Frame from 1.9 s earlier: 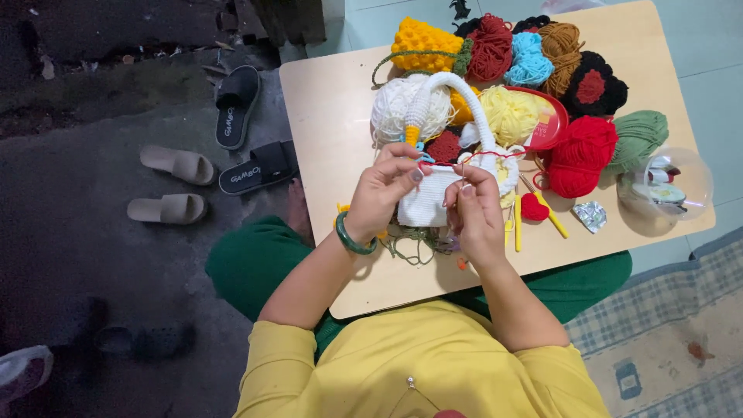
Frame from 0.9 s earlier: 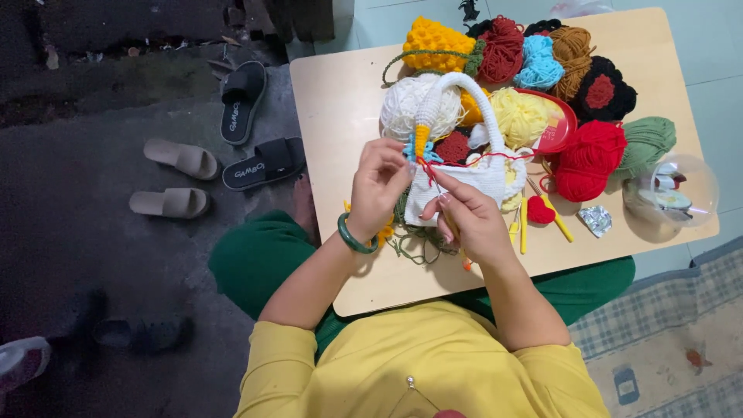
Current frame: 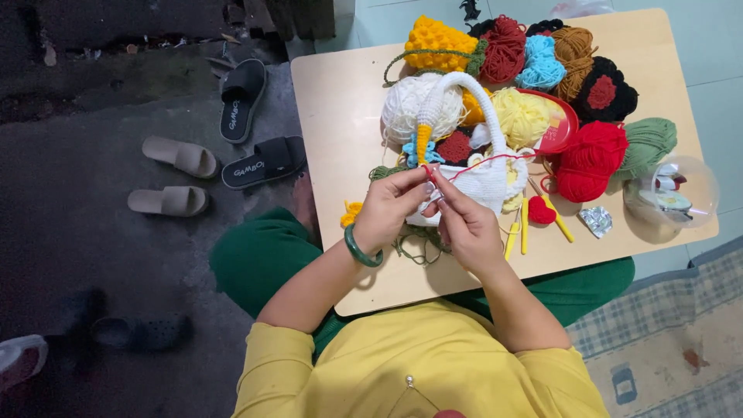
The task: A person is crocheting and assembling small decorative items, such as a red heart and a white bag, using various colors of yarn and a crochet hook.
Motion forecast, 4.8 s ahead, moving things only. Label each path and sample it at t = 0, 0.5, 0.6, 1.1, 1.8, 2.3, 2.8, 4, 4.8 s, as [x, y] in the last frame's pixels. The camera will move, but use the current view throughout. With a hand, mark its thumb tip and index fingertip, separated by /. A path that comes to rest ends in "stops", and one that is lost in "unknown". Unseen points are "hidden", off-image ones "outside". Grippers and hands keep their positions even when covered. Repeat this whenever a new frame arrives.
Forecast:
yellow-handled crochet hook: [446, 209] [446, 207] [446, 207] [448, 206] [444, 216] [455, 213] [451, 212] [461, 213] [453, 217]
small red crochet piece with working yarn: [428, 173] [430, 179] [430, 179] [431, 179] [425, 188] [433, 188] [435, 187] [443, 193] [445, 190]
left hand: [439, 186]/[443, 165] [435, 190]/[435, 169] [436, 191]/[436, 168] [433, 189]/[436, 169] [427, 189]/[431, 168] [419, 195]/[427, 182] [430, 196]/[440, 183] [439, 202]/[447, 199] [440, 197]/[447, 193]
right hand: [446, 204]/[437, 171] [446, 207]/[438, 177] [447, 209]/[439, 179] [449, 206]/[439, 177] [441, 214]/[429, 193] [455, 214]/[444, 191] [451, 211]/[438, 187] [449, 198]/[447, 192] [456, 212]/[449, 193]

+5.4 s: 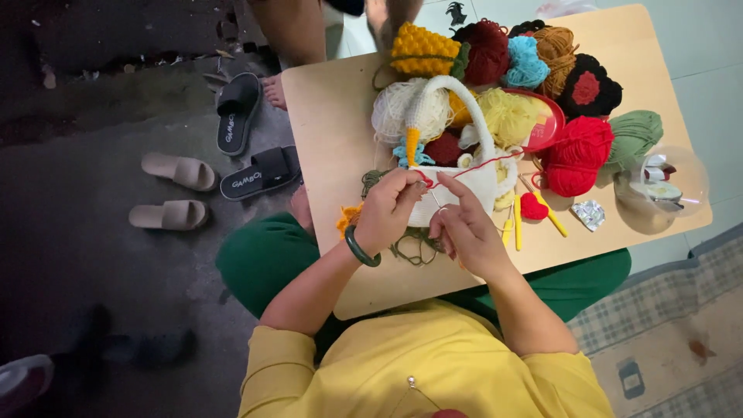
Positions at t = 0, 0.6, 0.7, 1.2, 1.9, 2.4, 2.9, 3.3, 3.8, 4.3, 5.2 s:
yellow-handled crochet hook: [443, 212] [449, 208] [449, 207] [448, 212] [454, 224] [462, 213] [468, 213] [467, 217] [481, 216] [484, 213] [452, 224]
small red crochet piece with working yarn: [427, 182] [437, 187] [436, 188] [429, 194] [427, 209] [439, 199] [442, 196] [442, 201] [449, 193] [456, 189] [428, 187]
left hand: [422, 184]/[425, 185] [431, 189]/[432, 193] [429, 191]/[430, 195] [425, 196]/[422, 199] [423, 204]/[423, 210] [432, 206]/[435, 213] [434, 204]/[436, 213] [433, 200]/[434, 214] [427, 200]/[424, 190] [426, 207]/[427, 200] [433, 195]/[432, 174]
right hand: [448, 213]/[441, 173] [449, 209]/[443, 181] [448, 208]/[445, 183] [444, 213]/[433, 194] [454, 226]/[435, 210] [462, 209]/[445, 190] [468, 209]/[453, 188] [462, 218]/[448, 197] [479, 205]/[470, 183] [483, 196]/[474, 175] [447, 207]/[437, 190]

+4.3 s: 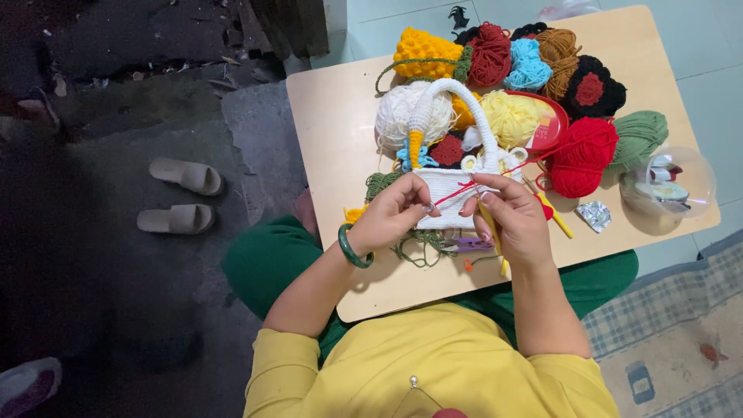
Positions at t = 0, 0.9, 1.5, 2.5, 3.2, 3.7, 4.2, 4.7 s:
yellow-handled crochet hook: [486, 214] [454, 225] [458, 220] [453, 220] [452, 224] [445, 225] [444, 213] [447, 219]
small red crochet piece with working yarn: [457, 190] [430, 188] [440, 191] [435, 191] [433, 192] [438, 195] [432, 194] [429, 196]
left hand: [428, 208]/[429, 202] [435, 197]/[434, 175] [434, 202]/[431, 166] [438, 209]/[436, 172] [430, 198]/[434, 178] [433, 203]/[435, 166] [427, 203]/[426, 168] [424, 203]/[427, 173]
right hand: [485, 197]/[476, 176] [449, 208]/[439, 191] [456, 206]/[447, 191] [451, 209]/[443, 196] [449, 208]/[440, 194] [446, 205]/[442, 185] [448, 213]/[449, 190] [447, 216]/[440, 203]

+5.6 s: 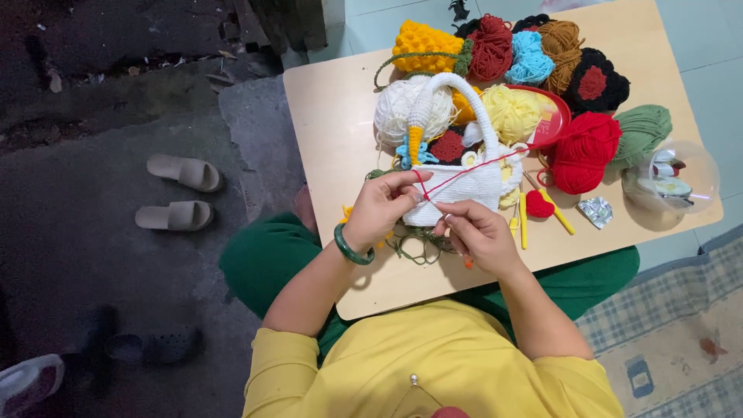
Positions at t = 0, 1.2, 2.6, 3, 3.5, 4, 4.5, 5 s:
left hand: [418, 199]/[425, 173] [430, 209]/[433, 165] [430, 207]/[429, 165] [427, 205]/[430, 168] [430, 212]/[438, 173] [432, 205]/[447, 188] [437, 212]/[440, 172] [426, 210]/[432, 174]

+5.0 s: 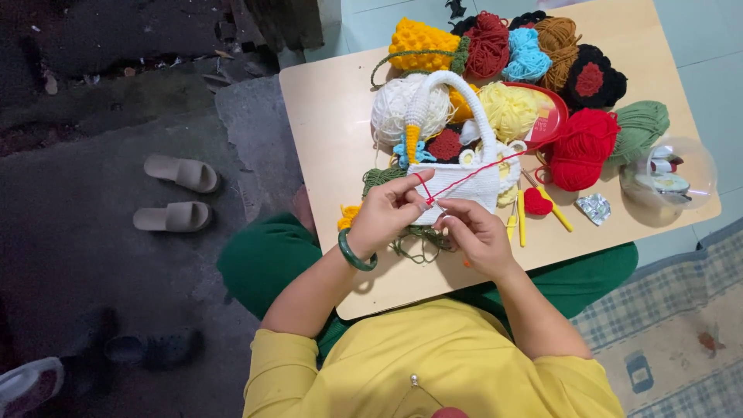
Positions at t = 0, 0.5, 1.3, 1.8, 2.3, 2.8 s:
small red crochet piece with working yarn: [431, 201] [427, 201] [433, 200] [446, 200] [437, 201] [434, 202]
left hand: [423, 208]/[428, 172] [418, 204]/[425, 171] [429, 207]/[438, 179] [437, 209]/[442, 177] [434, 209]/[436, 174] [428, 205]/[433, 174]
right hand: [449, 220]/[440, 202] [451, 223]/[439, 205] [447, 218]/[435, 197] [455, 213]/[448, 189] [452, 219]/[442, 195] [452, 224]/[440, 202]

